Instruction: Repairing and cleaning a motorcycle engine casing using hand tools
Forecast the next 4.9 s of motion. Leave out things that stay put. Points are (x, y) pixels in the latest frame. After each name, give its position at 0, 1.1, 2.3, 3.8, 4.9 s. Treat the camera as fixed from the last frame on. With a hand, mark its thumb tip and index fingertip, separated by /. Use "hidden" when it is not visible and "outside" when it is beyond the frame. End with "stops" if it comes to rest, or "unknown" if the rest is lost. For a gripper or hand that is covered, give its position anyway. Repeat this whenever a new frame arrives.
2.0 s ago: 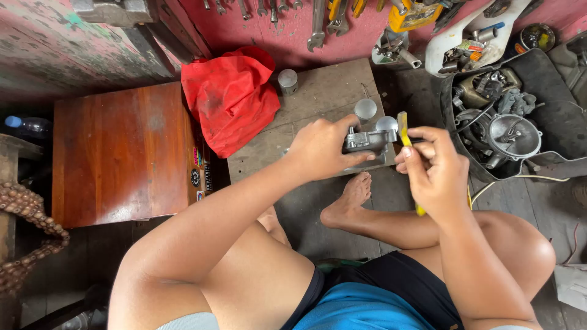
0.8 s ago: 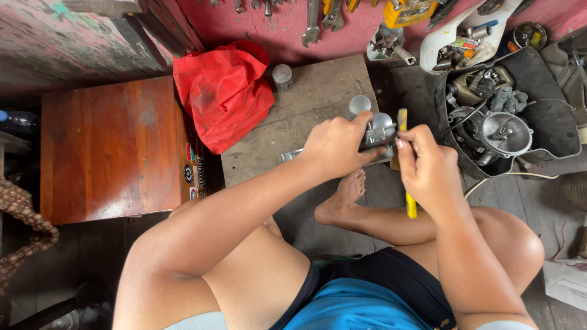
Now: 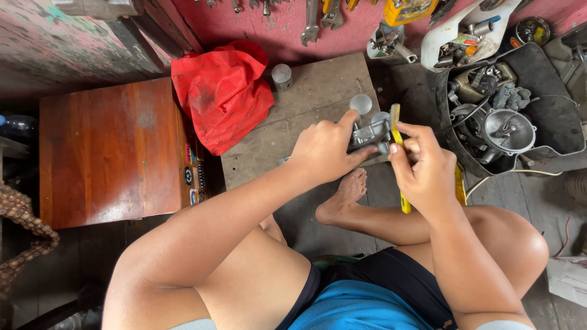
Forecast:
silver engine casing: (367, 139) (365, 144) (362, 137) (358, 133) (347, 145)
yellow wire brush: (400, 156) (401, 163) (397, 157) (404, 180) (387, 136)
left hand: (369, 150)/(353, 123) (365, 155)/(352, 131) (364, 151)/(348, 125) (357, 146)/(341, 126) (349, 157)/(332, 136)
right hand: (398, 145)/(397, 128) (395, 153)/(389, 142) (393, 149)/(390, 137) (393, 178)/(388, 162) (389, 123)/(391, 135)

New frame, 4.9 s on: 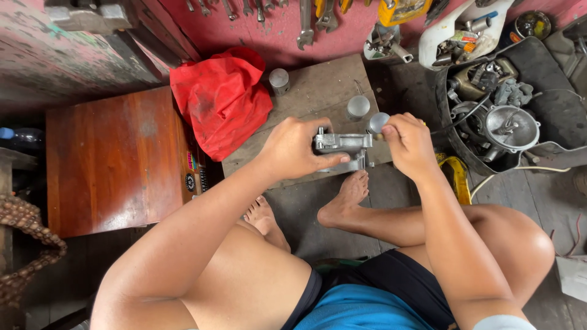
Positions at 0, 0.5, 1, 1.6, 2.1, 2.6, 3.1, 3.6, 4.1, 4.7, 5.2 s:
silver engine casing: (341, 148) (350, 146) (365, 155) (364, 138) (359, 149) (357, 154) (356, 153) (353, 146) (352, 145) (361, 140) (368, 146)
yellow wire brush: (383, 137) (391, 141) (412, 132) (389, 145) (389, 158) (383, 160) (384, 165) (377, 163) (376, 153) (389, 136) (396, 139)
left hand: (344, 160)/(327, 139) (352, 159)/(336, 137) (364, 171)/(348, 146) (360, 160)/(354, 130) (360, 161)/(347, 140) (358, 163)/(343, 143) (357, 162)/(340, 150) (354, 151)/(334, 144) (354, 149)/(337, 140) (363, 150)/(347, 131) (368, 163)/(352, 142)
right hand: (385, 123)/(387, 136) (393, 130)/(395, 150) (402, 125)/(407, 141) (392, 142)/(385, 138) (398, 160)/(381, 148) (389, 160)/(372, 148) (388, 166)/(374, 158) (381, 163)/(367, 153) (382, 154)/(368, 141) (395, 132)/(385, 120) (397, 135)/(390, 122)

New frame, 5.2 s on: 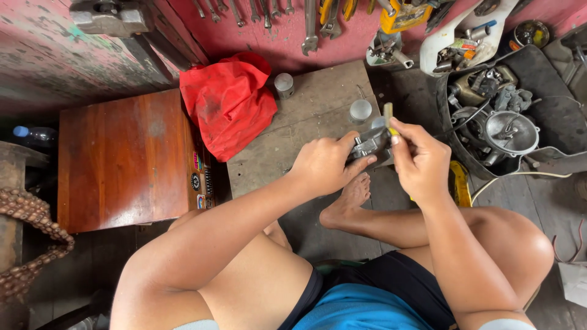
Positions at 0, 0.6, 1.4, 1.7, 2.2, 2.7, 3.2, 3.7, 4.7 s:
silver engine casing: (369, 146) (364, 144) (365, 147) (363, 147) (361, 146) (360, 141) (357, 141) (358, 140) (354, 128)
yellow wire brush: (396, 139) (397, 148) (393, 143) (390, 145) (387, 143) (386, 138) (388, 137) (386, 137) (375, 148)
left hand: (369, 162)/(354, 142) (365, 159)/(350, 136) (364, 161)/(351, 138) (364, 162)/(352, 140) (363, 158)/(350, 136) (360, 153)/(347, 133) (356, 154)/(346, 131) (355, 154)/(346, 134) (339, 152)/(339, 128)
right hand: (397, 136)/(390, 123) (395, 143)/(387, 127) (395, 145)/(387, 131) (391, 148)/(385, 131) (386, 146)/(379, 128) (386, 142)/(379, 126) (389, 142)/(382, 128) (388, 144)/(380, 127) (373, 150)/(366, 136)

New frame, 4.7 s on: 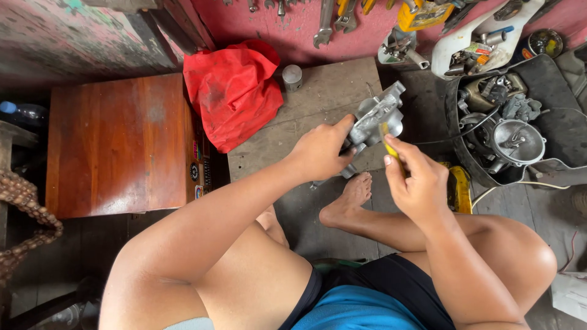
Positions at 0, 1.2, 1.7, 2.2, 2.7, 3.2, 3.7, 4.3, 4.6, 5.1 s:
silver engine casing: (369, 128) (376, 126) (380, 129) (382, 123) (380, 116) (384, 111) (385, 132) (370, 138) stops
yellow wire brush: (393, 151) (401, 155) (385, 129) (381, 140) (388, 107) (387, 126) (415, 133) (387, 158) (383, 142) (384, 145)
left hand: (351, 152)/(352, 127) (362, 158)/(360, 139) (361, 157)/(357, 138) (364, 152)/(361, 136) (372, 143)/(359, 127) (375, 143)/(363, 129) (379, 147)/(371, 138) (363, 145)/(354, 139) (366, 146)/(356, 138) (366, 150)/(357, 142)
right hand: (390, 154)/(384, 139) (402, 158)/(397, 144) (386, 147)/(380, 134) (381, 145)/(375, 136) (393, 127)/(390, 111) (383, 126)/(374, 111) (412, 137)/(417, 115) (387, 154)/(381, 136) (386, 141)/(377, 128) (382, 148)/(377, 136)

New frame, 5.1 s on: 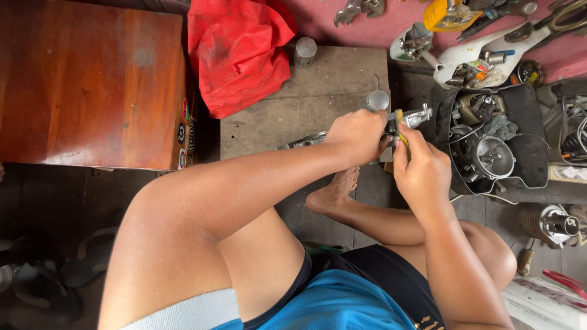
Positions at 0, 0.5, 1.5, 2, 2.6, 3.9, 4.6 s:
silver engine casing: (387, 127) (385, 133) (383, 148) (386, 152) (362, 108) (325, 142) (364, 162)
yellow wire brush: (403, 138) (399, 127) (400, 151) (400, 170) (397, 172) (371, 157) (408, 180)
left hand: (383, 140)/(374, 130) (384, 143)/(373, 132) (381, 161)/(371, 148) (382, 161)/(373, 149) (356, 132)/(343, 127) (342, 116)/(337, 95) (397, 130)/(378, 115)
right hand: (400, 140)/(398, 127) (398, 131)/(394, 117) (401, 157)/(400, 140) (405, 164)/(401, 147) (396, 170)/(404, 150) (351, 153)/(349, 141) (402, 170)/(401, 167)

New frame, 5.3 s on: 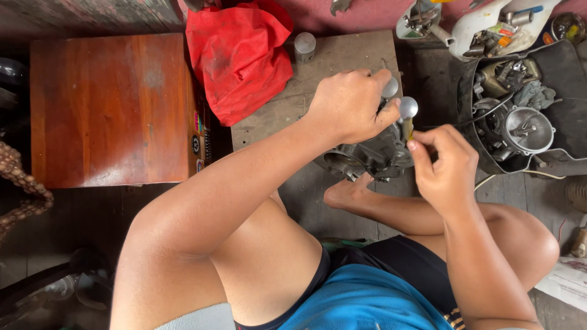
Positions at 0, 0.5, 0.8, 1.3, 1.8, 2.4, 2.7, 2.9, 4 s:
silver engine casing: (369, 154) (367, 154) (367, 155) (363, 157) (361, 155) (357, 156) (354, 155) (353, 152) (345, 132)
yellow wire brush: (411, 139) (405, 144) (407, 140) (403, 145) (398, 143) (388, 150) (406, 156) (409, 157) (432, 159)
left hand: (396, 101)/(381, 88) (393, 101)/(379, 89) (396, 104)/(377, 93) (391, 107)/(374, 96) (389, 106)/(372, 95) (384, 107)/(370, 92) (375, 109)/(358, 98) (370, 108)/(353, 98) (341, 80)/(321, 86)
right hand: (413, 139)/(413, 139) (406, 148)/(408, 146) (409, 143)/(410, 142) (404, 148)/(405, 147) (399, 145)/(400, 149) (389, 154)/(388, 152) (400, 151)/(399, 148) (402, 154)/(401, 148) (433, 152)/(433, 141)

